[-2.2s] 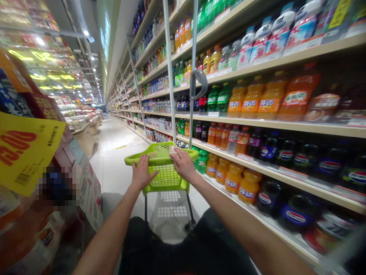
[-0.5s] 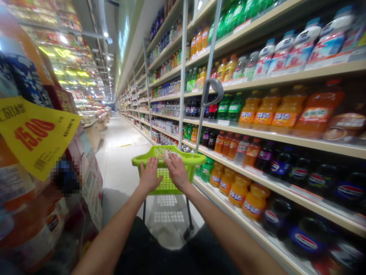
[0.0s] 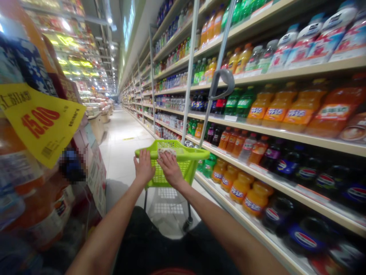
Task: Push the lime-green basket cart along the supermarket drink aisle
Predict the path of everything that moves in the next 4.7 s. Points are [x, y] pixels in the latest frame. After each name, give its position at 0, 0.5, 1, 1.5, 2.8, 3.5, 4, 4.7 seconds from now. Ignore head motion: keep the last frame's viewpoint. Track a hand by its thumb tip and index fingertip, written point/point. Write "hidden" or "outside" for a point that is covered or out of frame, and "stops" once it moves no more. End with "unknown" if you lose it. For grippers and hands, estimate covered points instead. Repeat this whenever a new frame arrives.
crumpled white wipe: [166, 153] [159, 152] [166, 148] [195, 149] [191, 150] [178, 151] [176, 151] [173, 148]
left hand: [153, 164]/[148, 151] [152, 167]/[151, 152] [150, 167]/[149, 152] [153, 166]/[150, 151] [167, 170]/[166, 154] [167, 170]/[166, 154] [160, 168]/[158, 153] [159, 170]/[158, 153]
right hand: [164, 165]/[156, 160] [158, 165]/[151, 158] [167, 160]/[161, 151] [196, 161]/[191, 149] [188, 163]/[184, 151] [178, 163]/[172, 152] [176, 163]/[170, 153] [175, 161]/[168, 151]

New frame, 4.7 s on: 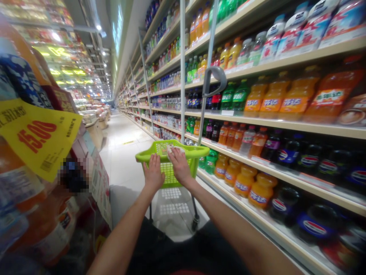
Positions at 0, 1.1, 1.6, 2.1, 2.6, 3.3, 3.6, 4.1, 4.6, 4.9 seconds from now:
crumpled white wipe: [173, 150] [171, 151] [177, 154] [165, 151] [160, 153] [149, 153] [165, 152] [144, 152] [153, 152] [174, 150]
left hand: [161, 172]/[159, 156] [157, 169]/[154, 153] [175, 165]/[172, 149] [161, 159]/[164, 149] [157, 161]/[160, 151] [148, 160]/[148, 150] [161, 160]/[165, 149] [143, 159]/[143, 149] [153, 160]/[154, 150] [174, 160]/[172, 147]
right hand: [177, 162]/[168, 152] [173, 162]/[167, 152] [182, 159]/[183, 145] [182, 158]/[182, 147] [180, 160]/[180, 149] [188, 157]/[188, 148] [187, 159]/[186, 148] [189, 159]/[189, 149] [183, 163]/[182, 152] [180, 163]/[176, 152]

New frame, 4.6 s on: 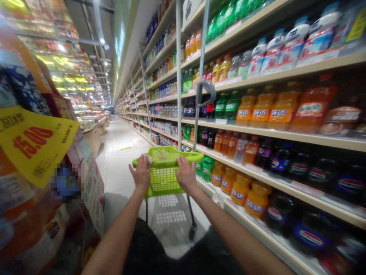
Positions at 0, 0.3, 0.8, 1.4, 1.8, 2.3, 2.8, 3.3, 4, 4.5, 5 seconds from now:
lime-green basket cart: [165, 171] [165, 171] [166, 170] [167, 170] [164, 170] [164, 170] [164, 171] [165, 173] [171, 171] [175, 170] [175, 171]
crumpled white wipe: [148, 159] [168, 157] [162, 156] [180, 156] [192, 152] [188, 154] [180, 155] [171, 157] [170, 158] [167, 155] [167, 156]
left hand: [148, 167]/[148, 157] [168, 167]/[167, 154] [160, 175]/[154, 160] [163, 170]/[157, 158] [161, 170]/[156, 159] [161, 172]/[156, 160] [157, 171]/[150, 160] [157, 174]/[149, 162] [161, 177]/[156, 163] stops
right hand: [177, 169]/[176, 159] [174, 170]/[170, 159] [157, 169]/[156, 160] [178, 166]/[177, 159] [191, 161]/[189, 155] [183, 163]/[184, 154] [179, 165]/[174, 157] [168, 168]/[168, 160] [173, 167]/[168, 159] [171, 167]/[164, 158] [166, 168]/[164, 160]

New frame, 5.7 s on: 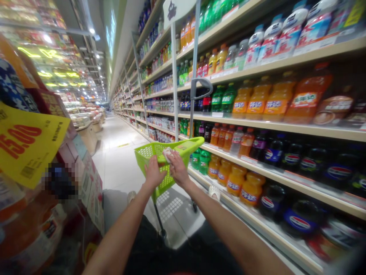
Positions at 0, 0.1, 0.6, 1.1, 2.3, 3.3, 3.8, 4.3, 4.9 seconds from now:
crumpled white wipe: [168, 153] [164, 153] [168, 154] [178, 150] [180, 151] [184, 152] [180, 155] [184, 153] [195, 148]
left hand: [164, 171]/[157, 155] [165, 172]/[158, 155] [168, 172]/[165, 155] [170, 172]/[167, 155] [174, 174]/[171, 157] [178, 176]/[176, 158] [177, 177]/[175, 160] [178, 178]/[177, 160] [179, 173]/[177, 155]
right hand: [172, 164]/[166, 155] [169, 165]/[163, 156] [173, 165]/[167, 156] [181, 158]/[178, 149] [183, 163]/[176, 154] [186, 163]/[180, 156] [182, 165]/[177, 159] [186, 162]/[181, 155] [198, 158]/[193, 150]

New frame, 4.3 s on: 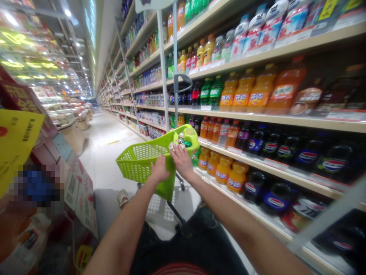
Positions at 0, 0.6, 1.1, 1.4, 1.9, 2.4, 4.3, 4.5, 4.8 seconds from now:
crumpled white wipe: [174, 147] [184, 143] [183, 143] [176, 148] [177, 149] [171, 150] [171, 165] [168, 161] [171, 163]
left hand: [169, 173]/[167, 155] [169, 168]/[167, 150] [170, 171]/[168, 153] [171, 171]/[169, 153] [170, 171]/[167, 153] [168, 172]/[166, 155] [176, 163]/[173, 161] [173, 161]/[175, 163] [169, 160]/[179, 165]
right hand: [176, 157]/[171, 151] [187, 152]/[182, 144] [187, 154]/[181, 146] [180, 157]/[174, 150] [182, 159]/[174, 151] [176, 159]/[169, 153] [177, 175]/[176, 163] [173, 182]/[168, 168] [176, 179]/[168, 172]

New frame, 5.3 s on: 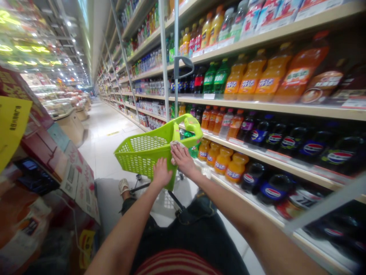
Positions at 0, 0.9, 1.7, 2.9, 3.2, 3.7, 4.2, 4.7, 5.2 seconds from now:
crumpled white wipe: [174, 146] [172, 149] [177, 141] [173, 140] [169, 156] [171, 143] [174, 136] [182, 129] [185, 132]
left hand: [170, 170]/[166, 158] [167, 172]/[164, 159] [170, 169]/[168, 155] [165, 170]/[164, 155] [166, 171]/[164, 157] [164, 169]/[163, 154] [164, 170]/[162, 155] [164, 160]/[161, 144] [163, 163]/[160, 145]
right hand: [176, 157]/[170, 151] [174, 163]/[168, 156] [176, 155]/[172, 147] [173, 155]/[169, 147] [173, 168]/[167, 162] [172, 156]/[167, 149] [175, 151]/[171, 141] [182, 144]/[178, 135] [185, 145]/[182, 134]

